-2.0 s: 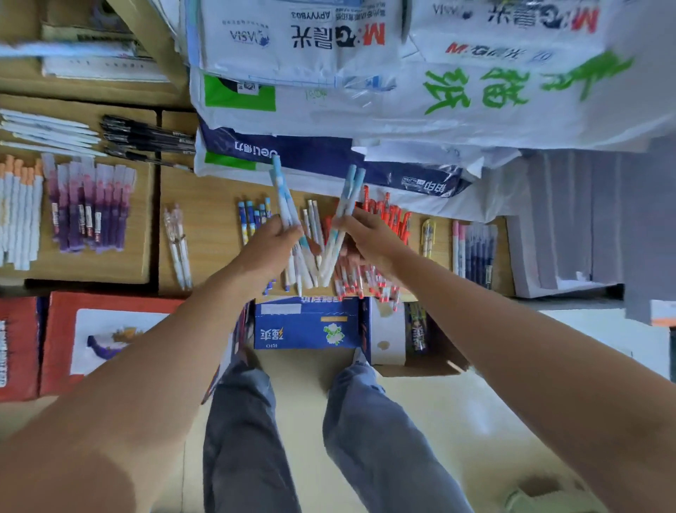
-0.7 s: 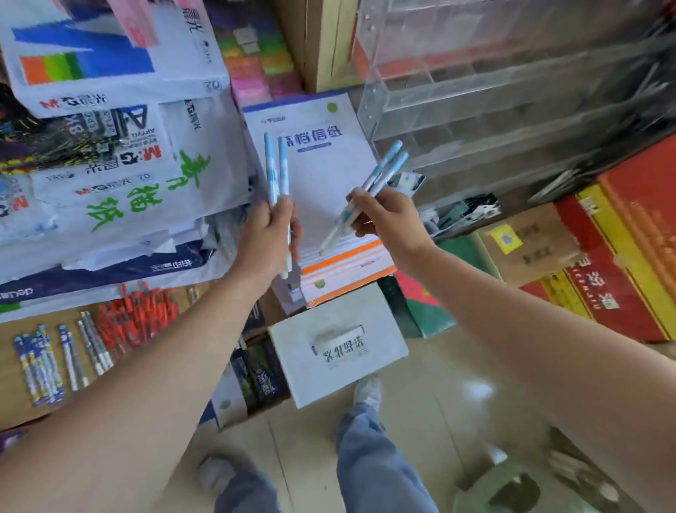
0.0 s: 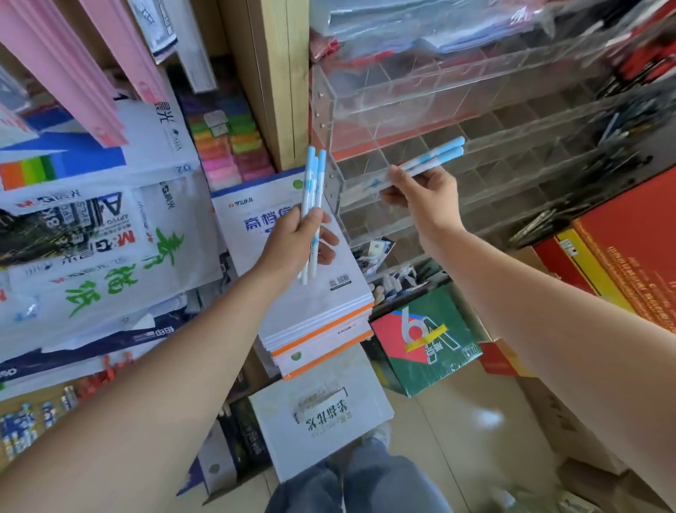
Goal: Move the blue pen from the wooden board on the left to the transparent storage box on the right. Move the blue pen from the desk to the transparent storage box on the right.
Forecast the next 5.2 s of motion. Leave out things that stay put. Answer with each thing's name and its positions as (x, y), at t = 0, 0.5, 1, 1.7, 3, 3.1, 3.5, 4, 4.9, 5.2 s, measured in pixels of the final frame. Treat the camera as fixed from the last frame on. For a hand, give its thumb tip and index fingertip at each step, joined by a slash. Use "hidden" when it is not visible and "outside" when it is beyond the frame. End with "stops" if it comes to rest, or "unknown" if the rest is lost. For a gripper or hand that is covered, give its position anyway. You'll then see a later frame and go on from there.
bunch of light blue and white pens: (406, 170) (397, 146) (375, 165) (374, 156) stops
bunch of light blue and white pens: (312, 215) (325, 192) (341, 195) (408, 158) (380, 163) stops
left hand: (316, 209)/(327, 222) (333, 182)/(343, 196) (353, 185)/(364, 198) (381, 189)/(370, 193) (306, 194)/(316, 188) (265, 223)/(277, 214) (100, 393)/(108, 394) outside/(1, 501) (7, 473)/(1, 469) (32, 460)/(1, 462)
right hand: (390, 172)/(393, 172) (387, 145)/(392, 151) (389, 149)/(400, 143) (425, 138)/(424, 144) (363, 151)/(372, 156) (302, 192)/(310, 199) (95, 385)/(100, 390) (33, 468)/(35, 473) (40, 448)/(56, 450) (33, 443)/(52, 437)

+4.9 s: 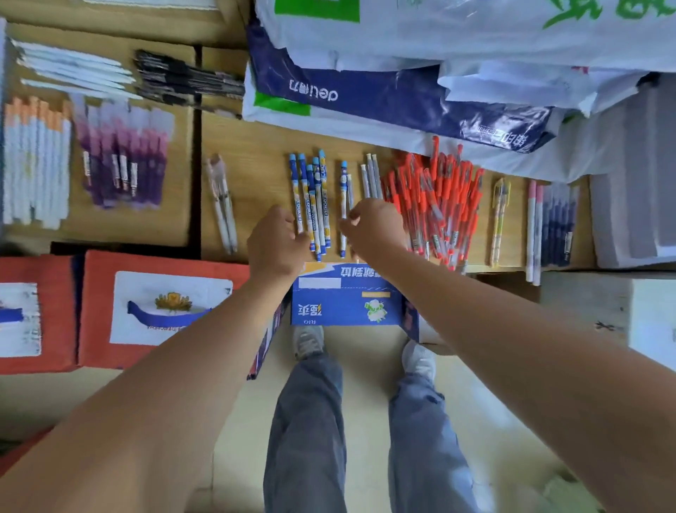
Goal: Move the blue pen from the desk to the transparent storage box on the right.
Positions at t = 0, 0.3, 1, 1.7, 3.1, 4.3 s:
bunch of dark blue patterned pens: (303, 203) (300, 198) (293, 188) (305, 181) outside outside
bunch of dark blue patterned pens: (322, 203) (321, 202) (320, 198) (353, 194) outside outside
left hand: (305, 228)/(292, 219) (323, 226)/(291, 211) (295, 207)/(273, 201) (305, 202)/(299, 211) outside outside
right hand: (342, 218)/(352, 229) (327, 207)/(343, 211) (307, 208)/(334, 201) (343, 199)/(344, 205) outside outside

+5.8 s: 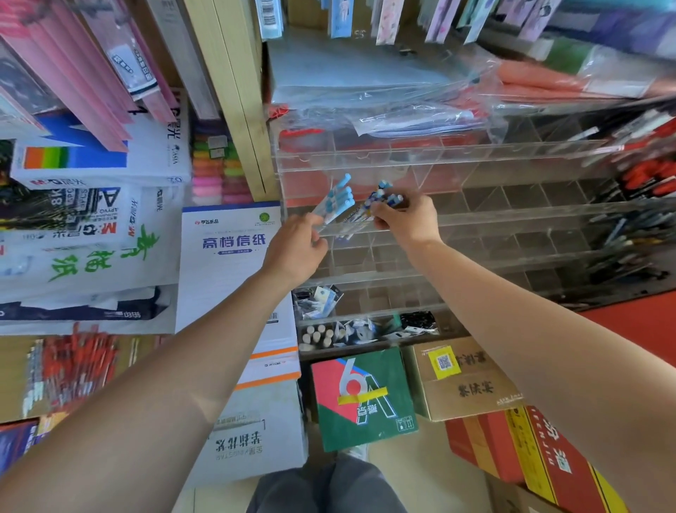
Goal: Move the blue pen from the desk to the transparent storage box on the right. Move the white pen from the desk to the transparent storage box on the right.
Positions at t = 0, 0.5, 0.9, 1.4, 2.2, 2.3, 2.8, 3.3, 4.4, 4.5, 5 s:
bunch of grey-white pens: (34, 376) (34, 376) (34, 376) (34, 376) (34, 376) (34, 376) (39, 362) (40, 365) outside outside outside
left hand: (322, 235)/(323, 217) (298, 243)/(305, 237) (102, 308)/(105, 304) outside (34, 384)/(15, 384) (39, 383)/(16, 381) (41, 379)/(23, 377) (40, 386)/(16, 376) outside outside outside
right hand: (374, 204)/(379, 202) (348, 217)/(351, 218) (72, 306)/(61, 318) (17, 383)/(18, 387) (56, 382)/(55, 383) (57, 381)/(56, 382) (55, 377)/(57, 381) (51, 373)/(50, 376) outside outside outside

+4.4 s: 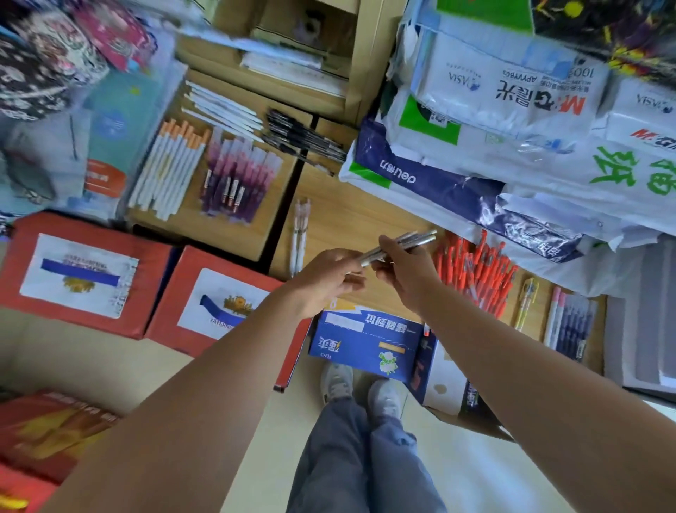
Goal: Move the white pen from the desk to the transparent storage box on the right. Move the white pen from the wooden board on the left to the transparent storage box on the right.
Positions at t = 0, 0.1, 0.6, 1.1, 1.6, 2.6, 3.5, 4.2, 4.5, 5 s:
bunch of grey-white pens: (393, 249) (388, 244) (464, 272) outside outside outside outside hidden hidden hidden
left hand: (365, 261)/(370, 261) (364, 269)/(371, 270) (437, 299)/(425, 304) outside outside outside outside outside (418, 371)/(412, 343) (305, 283)/(301, 261)
right hand: (381, 238)/(381, 250) (371, 239)/(370, 250) (439, 263)/(442, 276) outside outside outside outside outside (479, 351)/(463, 330) (363, 274)/(358, 247)

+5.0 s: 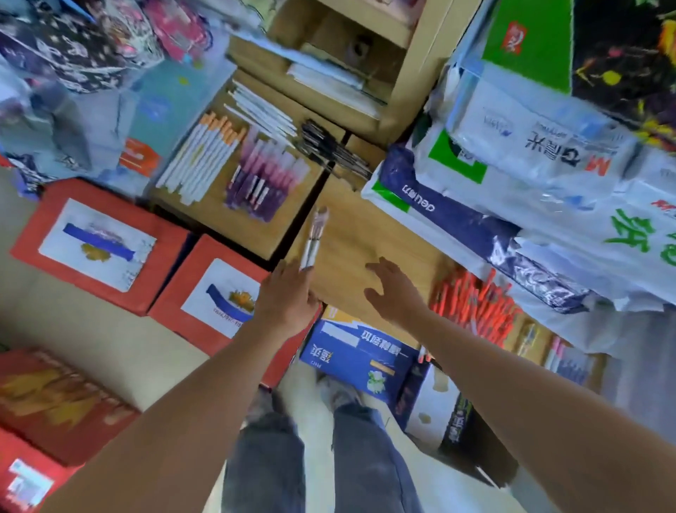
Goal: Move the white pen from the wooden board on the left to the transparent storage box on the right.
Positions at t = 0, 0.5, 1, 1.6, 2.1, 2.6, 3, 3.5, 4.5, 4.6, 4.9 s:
bunch of slim white pens: (264, 108) (264, 108) (264, 108) (260, 102) (268, 101) (280, 98) (291, 94) (294, 101) (311, 142) (324, 161) (408, 246)
bunch of slim white pens: (258, 123) (258, 123) (258, 123) (258, 123) (258, 123) (258, 123) (273, 121) (271, 115) (253, 139) (262, 159) (320, 258)
left hand: (311, 290)/(311, 267) (250, 209)/(257, 210) (215, 118)/(221, 114) (227, 114)/(232, 104) (230, 110)/(233, 100) (239, 120)/(255, 102) (255, 117)/(258, 104) (259, 116)/(256, 104) (248, 146)/(254, 158) (256, 167)/(264, 182) (309, 263)/(309, 279)
right hand: (368, 290)/(367, 264) (325, 221)/(320, 218) (263, 106)/(270, 99) (262, 113)/(276, 104) (262, 114)/(278, 107) (278, 104)/(288, 101) (290, 101)/(293, 102) (289, 105)/(295, 112) (305, 139)/(302, 149) (319, 161)/(312, 171) (397, 242)/(388, 250)

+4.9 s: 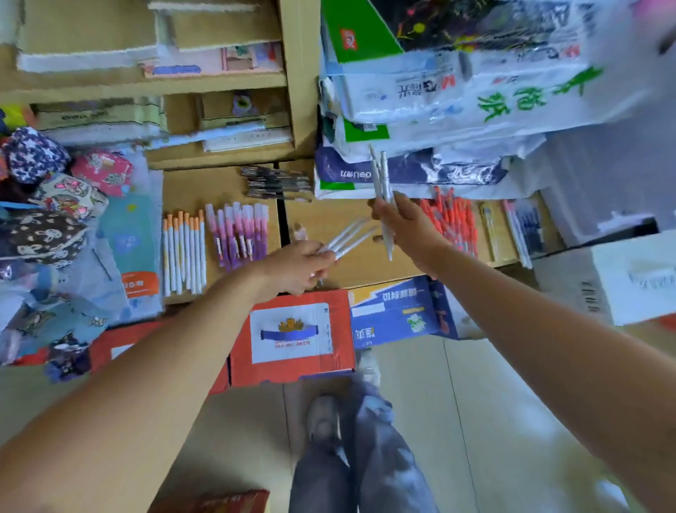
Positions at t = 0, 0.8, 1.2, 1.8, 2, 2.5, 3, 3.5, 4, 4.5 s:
bunch of slim white pens: (383, 201) outside outside outside outside outside outside outside outside outside
bunch of slim white pens: (338, 245) outside outside outside outside outside outside outside outside outside
left hand: (334, 252)/(340, 263) outside outside outside outside outside outside outside outside outside
right hand: (375, 203)/(373, 212) outside outside outside outside outside outside outside outside outside

